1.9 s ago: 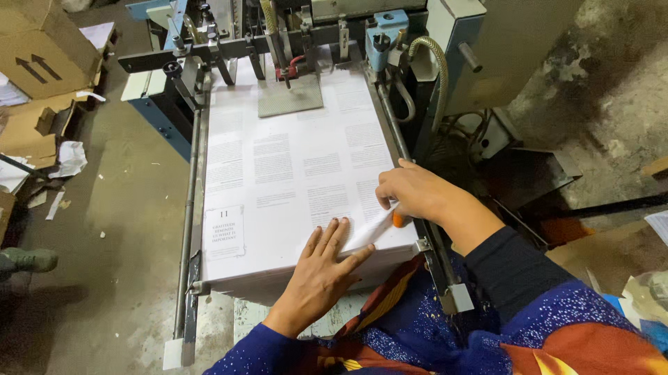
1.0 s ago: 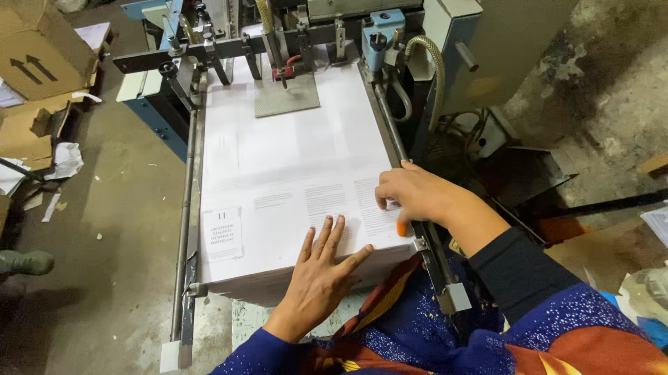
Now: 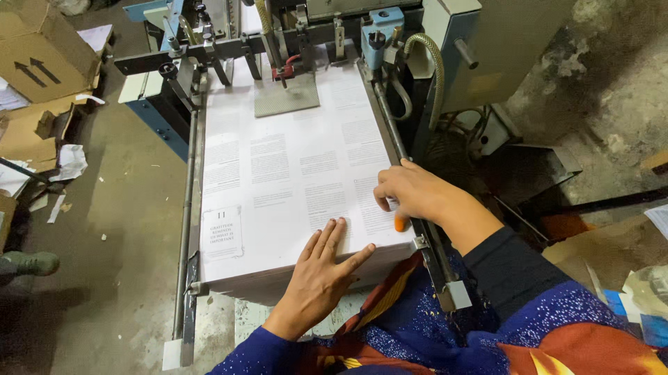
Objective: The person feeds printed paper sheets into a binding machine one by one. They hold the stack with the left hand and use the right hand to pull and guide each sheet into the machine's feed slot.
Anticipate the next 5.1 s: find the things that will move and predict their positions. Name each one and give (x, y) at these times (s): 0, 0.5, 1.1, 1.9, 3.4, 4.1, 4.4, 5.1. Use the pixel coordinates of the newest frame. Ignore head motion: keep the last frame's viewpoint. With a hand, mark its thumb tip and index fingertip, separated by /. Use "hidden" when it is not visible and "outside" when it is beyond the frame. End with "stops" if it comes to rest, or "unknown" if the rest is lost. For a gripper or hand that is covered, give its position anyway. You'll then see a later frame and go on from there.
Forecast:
right hand: (403, 232)/(391, 211) (409, 236)/(389, 208) (410, 235)/(385, 208) (398, 218)/(394, 213) (400, 227)/(392, 211) (398, 227)/(392, 211) (407, 235)/(389, 210) (406, 237)/(387, 210)

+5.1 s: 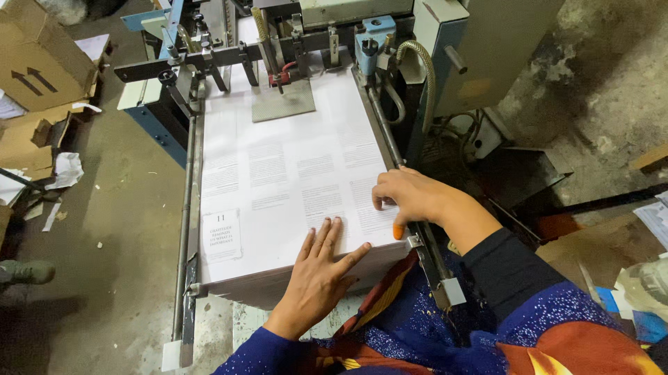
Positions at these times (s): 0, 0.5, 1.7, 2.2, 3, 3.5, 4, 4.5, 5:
right hand: (401, 236)/(382, 210) (392, 224)/(390, 212) (401, 230)/(386, 209) (401, 236)/(383, 210) (396, 231)/(384, 210) (404, 236)/(386, 210) (393, 221)/(388, 208) (403, 236)/(381, 209) (398, 229)/(385, 210)

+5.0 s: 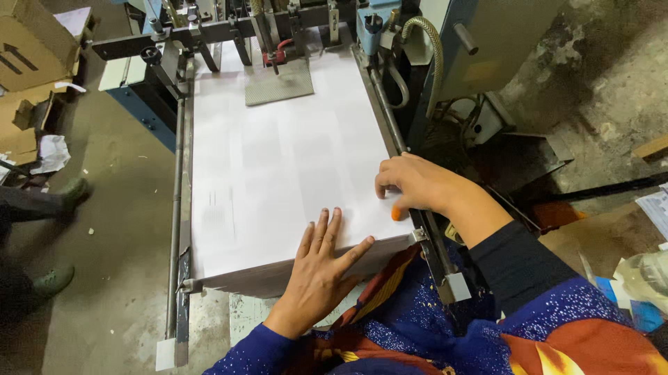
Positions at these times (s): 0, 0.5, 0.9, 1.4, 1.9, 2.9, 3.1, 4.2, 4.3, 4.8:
right hand: (400, 220)/(387, 201) (397, 203)/(388, 199) (405, 228)/(384, 199) (394, 211)/(390, 201) (398, 219)/(389, 200) (407, 228)/(387, 202) (403, 226)/(389, 202) (404, 229)/(384, 201) (404, 229)/(386, 201) (394, 214)/(389, 201)

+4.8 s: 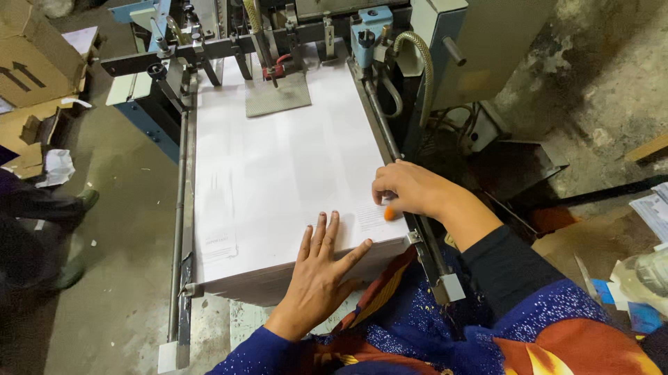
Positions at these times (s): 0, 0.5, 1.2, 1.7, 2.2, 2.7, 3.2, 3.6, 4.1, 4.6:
right hand: (389, 218)/(384, 206) (391, 221)/(382, 205) (387, 218)/(384, 205) (399, 232)/(382, 206) (396, 233)/(380, 208) (390, 220)/(384, 206) (393, 226)/(382, 205) (399, 233)/(381, 209) (390, 221)/(382, 207) (390, 223)/(383, 207)

